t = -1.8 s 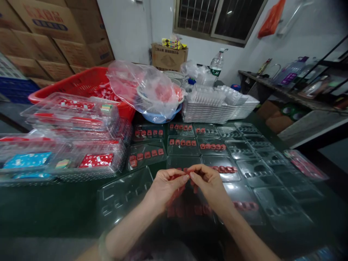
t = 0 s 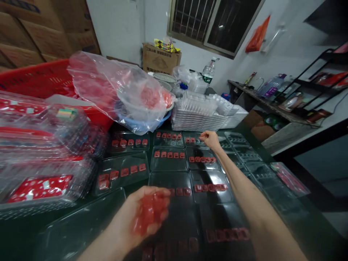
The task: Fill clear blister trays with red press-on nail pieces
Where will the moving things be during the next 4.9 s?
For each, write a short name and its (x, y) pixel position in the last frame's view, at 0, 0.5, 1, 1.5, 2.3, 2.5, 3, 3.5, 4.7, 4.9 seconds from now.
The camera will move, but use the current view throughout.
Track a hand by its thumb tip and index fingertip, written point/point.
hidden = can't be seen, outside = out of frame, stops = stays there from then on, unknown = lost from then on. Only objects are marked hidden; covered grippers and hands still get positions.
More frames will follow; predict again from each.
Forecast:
handful of red press-on nail pieces: (151, 211) (146, 208) (146, 207) (152, 200) (142, 219) (145, 215) (149, 205) (142, 204) (156, 211) (155, 212)
red press-on nail piece: hidden hidden hidden (162, 177) (154, 197) (157, 198) (185, 166) (197, 140) stops
left hand: (159, 188)/(168, 191) (153, 187)/(161, 187) (156, 183)/(161, 186) (159, 179)/(164, 171) (153, 192)/(152, 197) (155, 187)/(156, 192) (162, 182)/(168, 186) (150, 177)/(160, 181) (167, 190)/(169, 186) (168, 188)/(170, 189)
right hand: (200, 137)/(200, 136) (200, 139)/(198, 139) (199, 139)/(197, 139) (168, 175)/(169, 173) (157, 191)/(160, 188) (162, 196)/(159, 189) (188, 165)/(186, 162) (197, 141)/(197, 142) (178, 184)/(175, 191) (176, 184)/(172, 190)

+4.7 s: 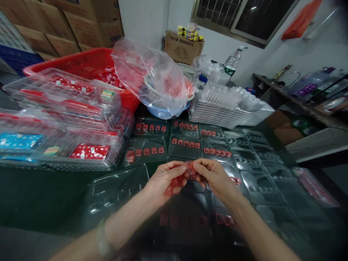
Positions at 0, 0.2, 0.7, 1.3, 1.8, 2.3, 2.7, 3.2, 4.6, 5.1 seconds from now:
handful of red press-on nail pieces: (176, 183) (175, 184) (174, 185) (177, 175) (175, 185) (179, 179) (168, 172) (165, 174) (174, 176) (174, 175)
red press-on nail piece: (190, 167) (189, 169) (189, 173) (190, 173) (192, 176) (215, 146) (218, 134) stops
left hand: (187, 168)/(187, 166) (187, 166)/(188, 169) (187, 172)/(187, 176) (190, 172)/(191, 176) (190, 174)/(192, 175) (192, 163)/(193, 170) (177, 156)/(181, 162) (174, 157)/(179, 162) (179, 155)/(184, 160) (180, 157)/(188, 162)
right hand: (196, 165)/(192, 171) (194, 165)/(189, 171) (191, 171)/(187, 179) (193, 173)/(190, 170) (197, 182)/(193, 166) (219, 146)/(216, 144) (218, 133)/(217, 133) (215, 132)/(216, 132) (183, 171)/(177, 166) (226, 134)/(225, 134)

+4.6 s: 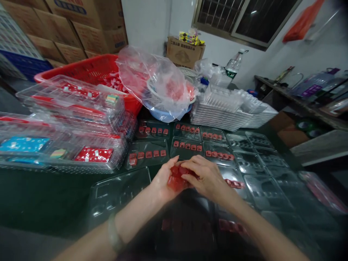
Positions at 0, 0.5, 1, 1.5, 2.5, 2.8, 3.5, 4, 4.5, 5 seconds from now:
handful of red press-on nail pieces: (177, 179) (177, 178) (175, 175) (174, 175) (174, 176) (173, 176) (172, 184) (174, 183) (173, 184) (177, 180)
left hand: (181, 158)/(187, 163) (182, 159)/(190, 165) (180, 158)/(187, 162) (179, 159)/(185, 163) (181, 160)/(186, 163) (180, 162)/(184, 164) (180, 167)/(185, 170) (182, 168)/(187, 168) (183, 170)/(186, 170) (181, 162)/(189, 164)
right hand: (186, 174)/(180, 169) (229, 136)/(228, 136) (225, 135)/(224, 135) (225, 135)/(224, 135) (224, 136)/(223, 137) (225, 136)/(223, 137) (222, 137)/(223, 135) (221, 136)/(222, 133) (220, 137)/(220, 135) (230, 131)/(230, 126)

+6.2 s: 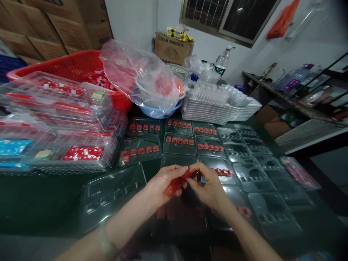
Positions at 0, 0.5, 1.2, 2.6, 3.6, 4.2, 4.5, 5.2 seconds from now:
handful of red press-on nail pieces: (175, 185) (176, 183) (177, 187) (177, 174) (170, 173) (173, 169) (173, 170) (177, 186)
red press-on nail piece: (188, 174) (185, 172) (190, 175) (222, 137) (225, 136) stops
left hand: (186, 169)/(188, 171) (185, 168)/(186, 168) (188, 172)/(189, 174) (185, 158)/(189, 160) (176, 158)/(181, 159) (179, 155)/(185, 157) (176, 155)/(184, 156) (186, 171)/(191, 172)
right hand: (191, 178)/(189, 175) (187, 178)/(189, 175) (191, 179)/(196, 175) (223, 137)/(222, 137) (223, 133)/(224, 134) (223, 136)/(223, 137) (224, 136)/(224, 131) (190, 180)/(188, 177)

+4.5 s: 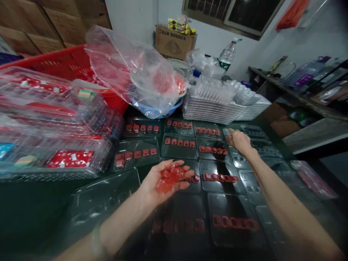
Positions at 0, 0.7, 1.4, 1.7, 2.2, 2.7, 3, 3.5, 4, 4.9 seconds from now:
handful of red press-on nail pieces: (170, 178) (175, 198) (172, 199) (171, 199) (173, 198) (179, 198) (183, 195) (174, 185) (172, 184) (177, 187)
red press-on nail piece: hidden (190, 183) (187, 182) (185, 181) (185, 182) (191, 183) (195, 180) (239, 136) (235, 137) (235, 138)
left hand: (175, 162)/(183, 162) (186, 180)/(191, 181) (187, 181)/(189, 182) (186, 181)/(189, 181) (187, 182)/(189, 184) (193, 182)/(192, 182) (196, 182)/(196, 182) (185, 169)/(187, 174) (182, 168)/(183, 172) (179, 164)/(190, 168)
right hand: (228, 137)/(228, 132) (190, 190)/(188, 186) (191, 181)/(190, 177) (190, 180)/(190, 179) (190, 183)/(190, 184) (196, 188)/(191, 182) (199, 184)/(195, 180) (240, 137)/(238, 135) (234, 136)/(233, 137) (191, 181)/(181, 178)

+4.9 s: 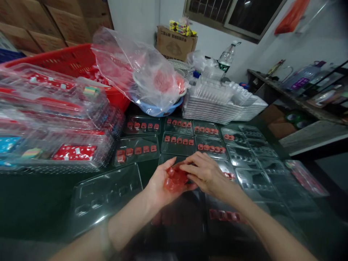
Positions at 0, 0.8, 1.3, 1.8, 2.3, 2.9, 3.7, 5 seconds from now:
handful of red press-on nail pieces: (176, 180) (178, 184) (178, 175) (180, 185) (185, 181) (178, 178) (174, 170) (184, 183)
red press-on nail piece: (180, 167) (194, 169) (193, 171) (196, 172) (226, 154) (240, 134) (237, 138) (237, 138)
left hand: (178, 159)/(188, 163) (190, 168)/(191, 166) (191, 171)/(191, 171) (194, 166)/(193, 173) (197, 166)/(199, 171) (188, 164)/(190, 168) (177, 154)/(184, 156) (193, 168)/(195, 170)
right hand: (189, 174)/(180, 172) (196, 171)/(192, 170) (193, 175)/(193, 171) (197, 178)/(193, 171) (223, 159)/(219, 156) (238, 136)/(236, 135) (240, 139)/(241, 129) (198, 174)/(195, 165)

